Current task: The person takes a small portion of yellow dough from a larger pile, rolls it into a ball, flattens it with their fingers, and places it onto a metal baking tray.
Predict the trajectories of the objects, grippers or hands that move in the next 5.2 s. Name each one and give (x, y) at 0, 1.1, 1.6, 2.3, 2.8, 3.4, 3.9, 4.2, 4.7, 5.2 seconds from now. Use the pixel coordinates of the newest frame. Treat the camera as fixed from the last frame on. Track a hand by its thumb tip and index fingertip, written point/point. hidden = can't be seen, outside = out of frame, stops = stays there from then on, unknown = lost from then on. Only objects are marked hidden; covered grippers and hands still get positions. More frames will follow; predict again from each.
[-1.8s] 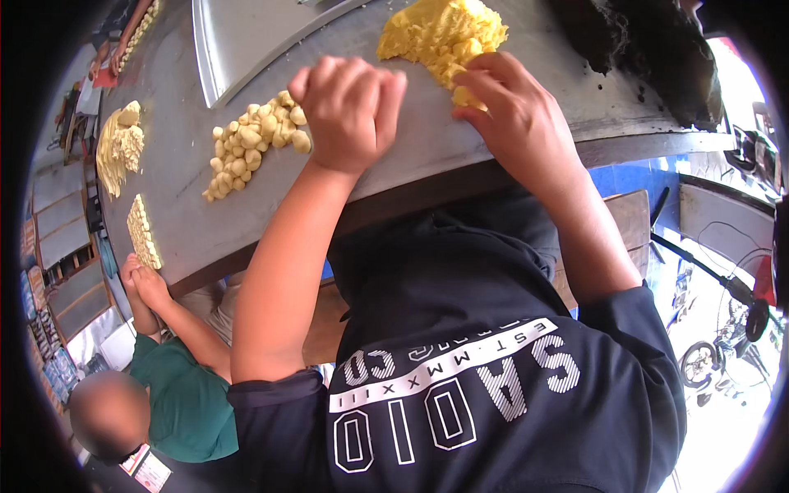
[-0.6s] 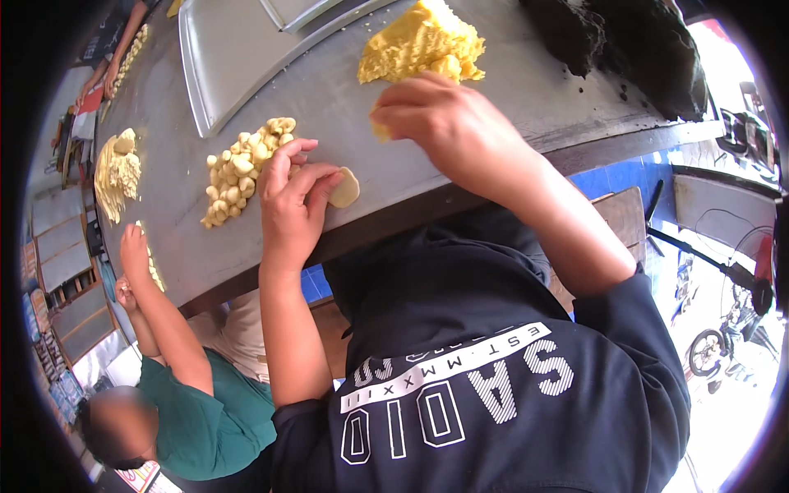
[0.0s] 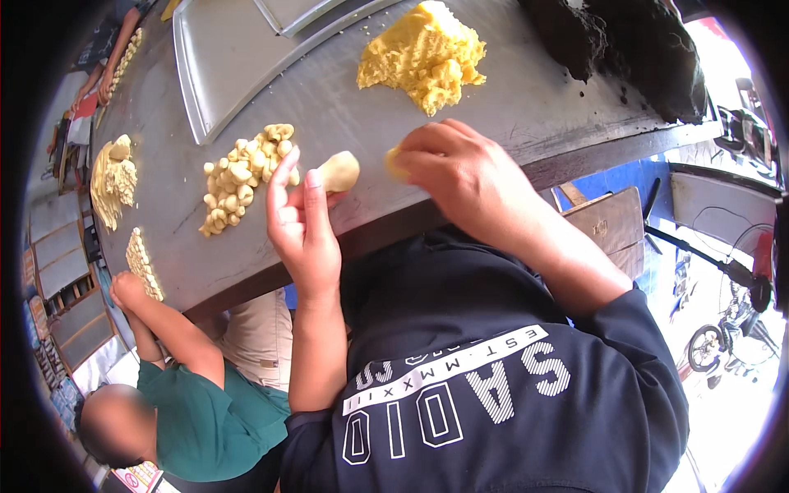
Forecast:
small pale dough piece: (338, 171) (367, 221) (347, 193) (349, 186) (359, 205) (348, 202) (339, 186) (334, 177) (362, 180) (357, 194)
left hand: (315, 175)/(302, 148) (413, 227)/(389, 196) (326, 168)/(355, 182) (325, 164)/(358, 171) (417, 221)/(377, 194) (404, 201)/(368, 198) (277, 179)/(310, 199) (353, 186)/(354, 176) (354, 176)/(347, 133) (355, 197)/(345, 157)
right hand: (413, 180)/(398, 158) (374, 208)/(350, 177) (452, 125)/(445, 112) (412, 125)/(415, 119) (400, 214)/(387, 194) (439, 108)/(432, 101) (427, 163)/(417, 162) (422, 102)/(417, 89) (434, 151)/(422, 146) (467, 96)/(451, 92)

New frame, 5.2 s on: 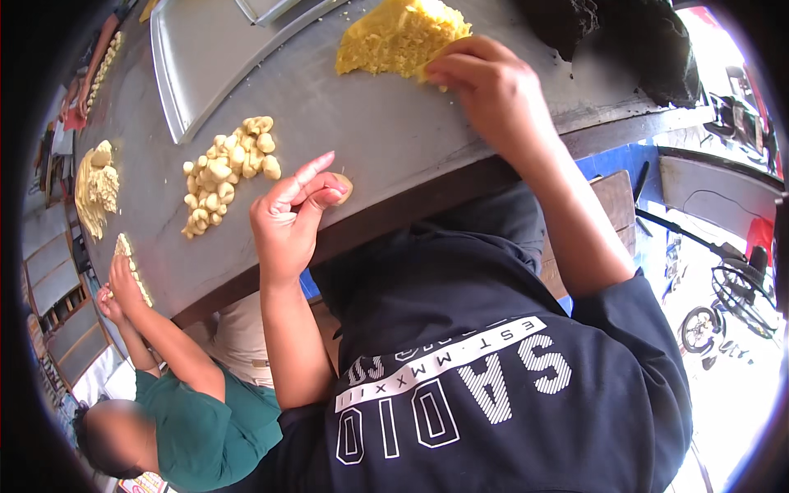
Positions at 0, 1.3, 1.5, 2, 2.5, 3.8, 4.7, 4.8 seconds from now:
small pale dough piece: (339, 187) (332, 189) (324, 192) (324, 181) (332, 180) hidden hidden hidden
left hand: (337, 190)/(325, 149) (316, 155)/(312, 156) (328, 208)/(304, 183) (353, 186)/(307, 140) (355, 195)/(309, 131) (318, 182)/(305, 158) (357, 79)/(339, 99) (352, 73)/(339, 89)
right hand: (450, 79)/(433, 76) (422, 124)/(419, 120) (391, 147)/(372, 136) (447, 135)/(419, 116) (436, 136)/(427, 121) (439, 120)/(443, 100) (419, 126)/(419, 109) (413, 124)/(413, 107)

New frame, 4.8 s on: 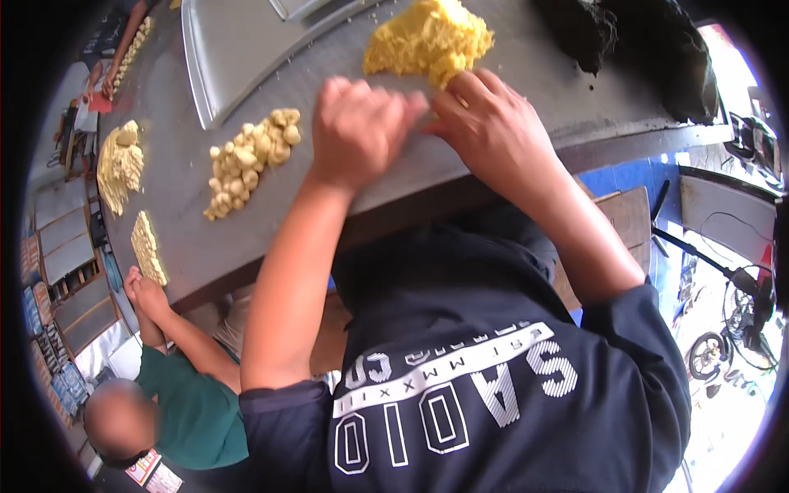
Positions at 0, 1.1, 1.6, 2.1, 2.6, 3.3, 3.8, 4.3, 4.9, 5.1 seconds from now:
small pale dough piece: hidden (345, 180) (373, 202) (341, 176) (352, 183) (394, 202) (341, 186) (344, 181) (363, 158) (378, 162)
left hand: (385, 70)/(371, 85) (374, 174)/(356, 163) (425, 222)/(379, 189) (321, 153)/(344, 163) (408, 201)/(370, 170) (432, 199)/(401, 189) (397, 200)/(363, 194) (383, 181)/(366, 191) (371, 161)/(368, 122) (374, 165)/(368, 115)
right hand: (440, 125)/(441, 108) (383, 194)/(361, 178) (375, 188)/(350, 148) (468, 113)/(443, 101) (463, 120)/(447, 110) (417, 167)/(398, 138) (475, 92)/(463, 88) (476, 70)/(454, 51) (452, 113)/(445, 101) (456, 116)/(442, 97)

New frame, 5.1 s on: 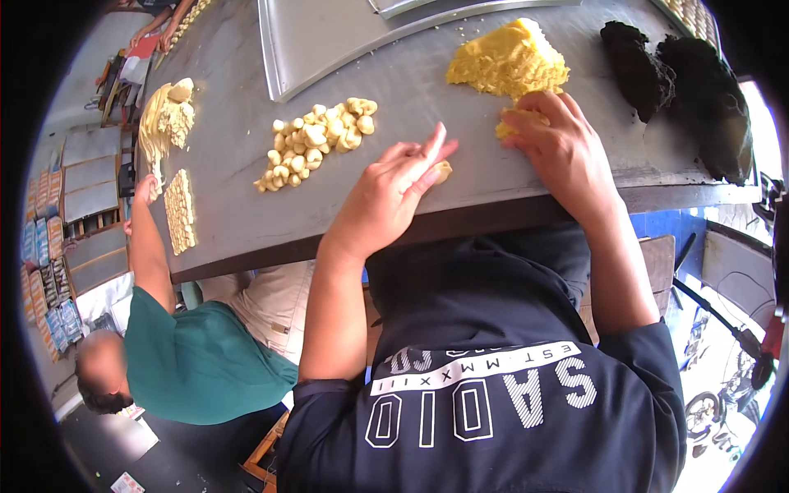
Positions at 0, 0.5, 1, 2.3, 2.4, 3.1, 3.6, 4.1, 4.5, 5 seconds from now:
small pale dough piece: (440, 171) (421, 183) (423, 180) (382, 62) (388, 45) outside outside outside hidden hidden
small pale dough piece: hidden hidden hidden hidden hidden (350, 141) (405, 171) (413, 181) (419, 171) (412, 176)
small yellow dough lump: (512, 124) (524, 111) (503, 99) (467, 177) (441, 177) (540, 124) stops
left hand: (437, 174)/(440, 125) (429, 182)/(429, 143) (415, 188)/(422, 168) (370, 130)/(353, 86) (344, 91)/(326, 65) (354, 146)/(355, 128) (400, 180)/(390, 163) (414, 189)/(401, 164) (405, 180)/(397, 159) (402, 176)/(403, 157)
right hand: (519, 141)/(510, 122) (535, 130)/(528, 118) (524, 129)/(509, 113) (480, 194)/(465, 182) (458, 194)/(442, 185) (531, 151)/(530, 128) (434, 183)/(424, 158) (428, 173)/(420, 151) (426, 175)/(422, 146) (429, 167)/(416, 146)

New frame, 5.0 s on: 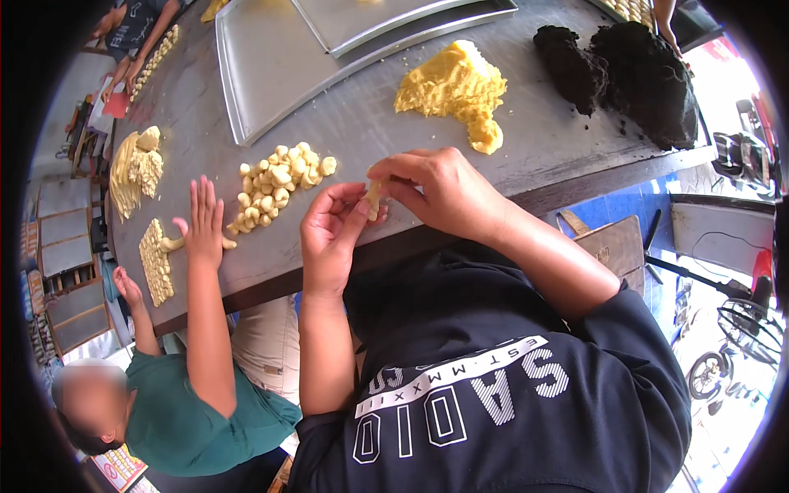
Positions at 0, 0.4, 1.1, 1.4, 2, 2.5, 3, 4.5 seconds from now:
small pale dough piece: (372, 201) (367, 210) (326, 204) (341, 205) (363, 202) (358, 202) hidden (381, 206)
small pale dough scrap: hidden (372, 167) (371, 146) stops
small yellow dough lump: (486, 134) (486, 134) (480, 140) (461, 177) (497, 135) (470, 135) (487, 152) (395, 200)
left hand: (364, 203)/(362, 185) (361, 207)/(368, 194) (335, 213)/(326, 199) (347, 203)/(338, 198) (361, 201)/(352, 187) (381, 223)/(372, 200) (424, 134)/(402, 148) (400, 203)/(388, 193)
right hand: (386, 190)/(373, 173) (386, 181)/(367, 161) (471, 146)/(461, 131) (470, 196)/(459, 190) (497, 153)/(495, 139) (476, 155)/(475, 138) (476, 161)/(490, 143) (415, 232)/(390, 216)

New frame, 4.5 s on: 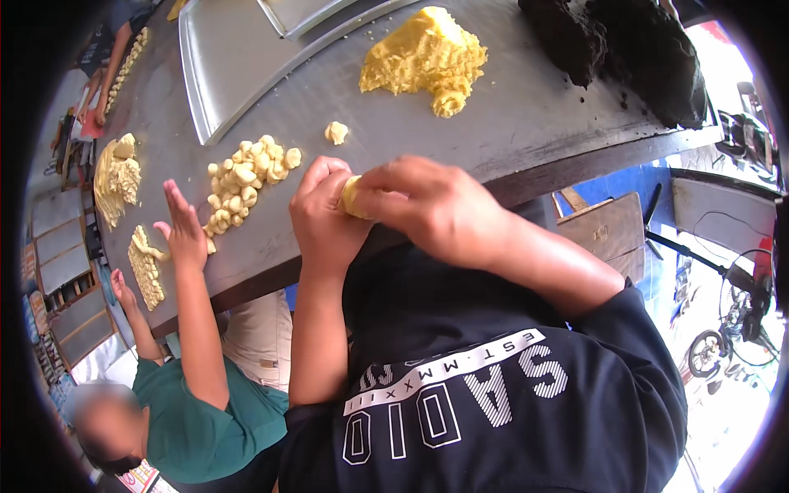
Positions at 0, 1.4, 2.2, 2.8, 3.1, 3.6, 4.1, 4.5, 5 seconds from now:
small pale dough piece: (351, 197) (348, 196) (376, 219) (335, 203) (341, 202) (350, 199) (359, 196) (367, 206) (356, 205)
small yellow dough lump: hidden hidden hidden hidden hidden (417, 121) (423, 132) (398, 145) (429, 142)
left hand: (374, 190)/(360, 181) (331, 175)/(355, 177) (418, 224)/(386, 207) (383, 206)/(357, 207) (289, 190)/(319, 213) (338, 196)/(343, 220) (355, 192)/(339, 153) (360, 205)/(350, 162) (369, 209)/(342, 162)
right hand: (389, 224)/(359, 209) (462, 134)/(460, 127) (397, 184)/(379, 149) (419, 126)/(417, 121) (381, 113)/(381, 103) (424, 139)/(419, 124) (435, 137)/(430, 129) (420, 143)/(420, 144) (447, 156)/(436, 126)

